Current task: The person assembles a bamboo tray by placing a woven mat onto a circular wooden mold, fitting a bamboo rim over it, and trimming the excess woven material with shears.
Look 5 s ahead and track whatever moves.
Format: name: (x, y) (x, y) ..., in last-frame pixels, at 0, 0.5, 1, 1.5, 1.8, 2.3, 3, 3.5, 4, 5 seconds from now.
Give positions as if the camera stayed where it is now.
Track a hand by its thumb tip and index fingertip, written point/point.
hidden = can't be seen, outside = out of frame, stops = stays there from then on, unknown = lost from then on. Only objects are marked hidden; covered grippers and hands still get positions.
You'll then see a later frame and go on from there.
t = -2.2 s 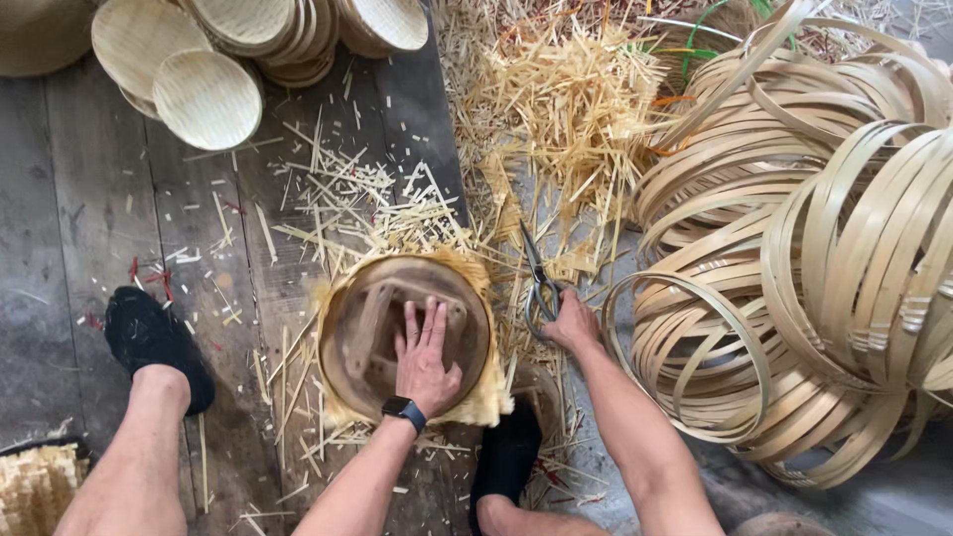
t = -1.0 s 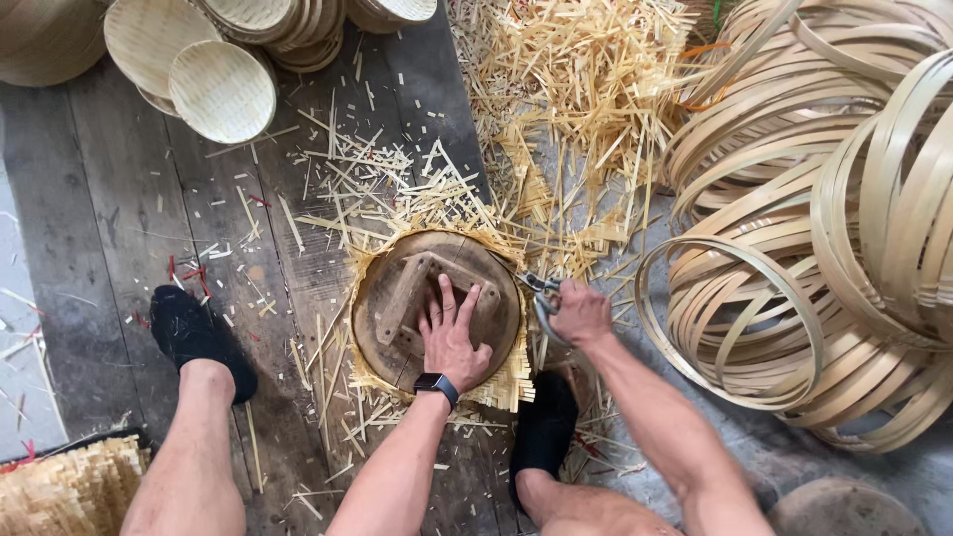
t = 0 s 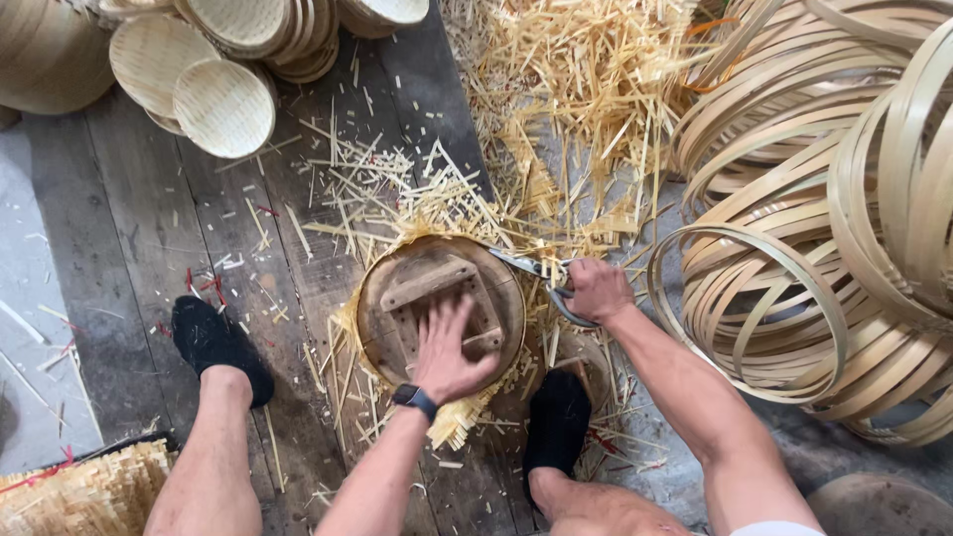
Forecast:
metal shears: (548, 275) (548, 278) (539, 274) (535, 276) (519, 267) (511, 266) (532, 280) (534, 279) (528, 277) (526, 274)
left hand: (489, 351)/(459, 292) (497, 356)/(460, 298) (486, 377)/(464, 310) (465, 397)/(466, 326) (450, 401)/(462, 332) (489, 328)/(424, 279) (474, 371)/(462, 296) (483, 314)/(422, 301) (493, 333)/(438, 298) (482, 370)/(455, 304)
right hand: (562, 282)/(579, 278) (565, 280)/(577, 278) (557, 276)/(571, 274) (547, 275)/(564, 264) (552, 269)/(556, 269) (536, 268)/(546, 267) (546, 281)/(563, 275) (543, 288)/(561, 280) (549, 297)/(559, 281) (554, 282)/(554, 266)

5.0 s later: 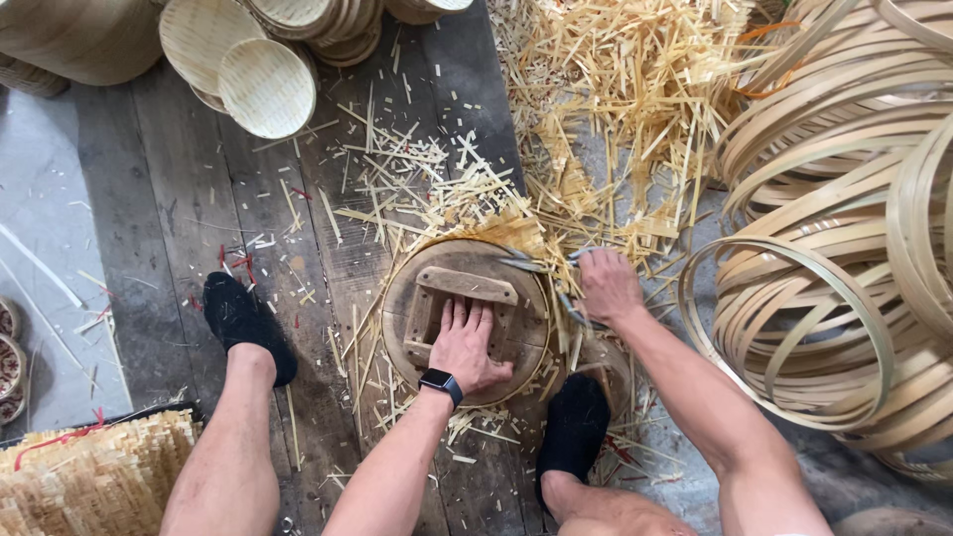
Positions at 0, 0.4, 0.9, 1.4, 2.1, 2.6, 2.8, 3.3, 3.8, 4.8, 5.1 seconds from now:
metal shears: (557, 271) (561, 275) (563, 274) (561, 234) (627, 245) stops
round wooden mold: (465, 320) (465, 323) (461, 325) (466, 328) (472, 336) (472, 334) (462, 334) (467, 339) (470, 319) (464, 293) (523, 321)
woven bamboo tray: (465, 320) (465, 323) (461, 327) (466, 331) (469, 338) (473, 335) (464, 335) (469, 340) (469, 321) (433, 289) (463, 306)
left hand: (509, 368)/(484, 299) (491, 385)/(485, 312) (462, 397)/(489, 327) (475, 392)/(494, 330) (514, 253)/(497, 256) (455, 230)/(443, 246) (387, 303)/(388, 307) (394, 313)/(389, 316) (404, 361)/(406, 371) (432, 352)/(403, 348) (441, 370)/(420, 321)
right hand: (587, 282)/(588, 265) (583, 272)/(600, 276) (581, 285)/(601, 276) (583, 242)/(594, 248) (541, 314)/(551, 313) (556, 328)/(562, 323) (676, 288)/(654, 287) (544, 351)/(556, 346) (551, 321)/(554, 315) (469, 328)/(477, 293) (563, 303)/(536, 280)

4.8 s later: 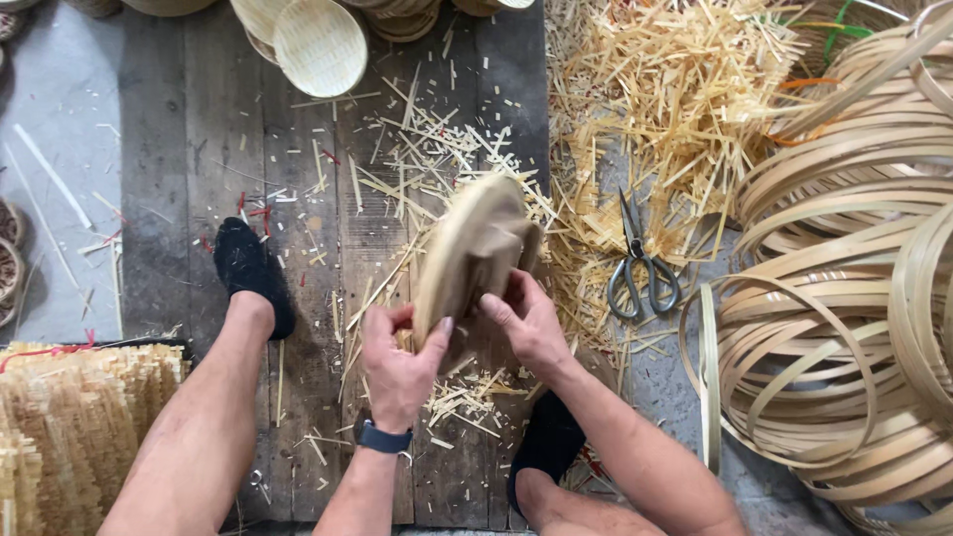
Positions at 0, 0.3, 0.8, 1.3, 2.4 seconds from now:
round wooden mold: (484, 268) (533, 305) (547, 361) (528, 348) (492, 288)
woven bamboo tray: (459, 256) (489, 275) (382, 236) (364, 208) (170, 167)
left hand: (444, 320)/(414, 312) (454, 336)/(437, 289) (399, 219)/(369, 196) (388, 293)/(397, 272) (170, 266)/(136, 241)
right hand: (485, 301)/(494, 271) (579, 291)/(551, 269) (620, 347)/(578, 327) (579, 329)/(542, 317) (531, 333)/(533, 318)

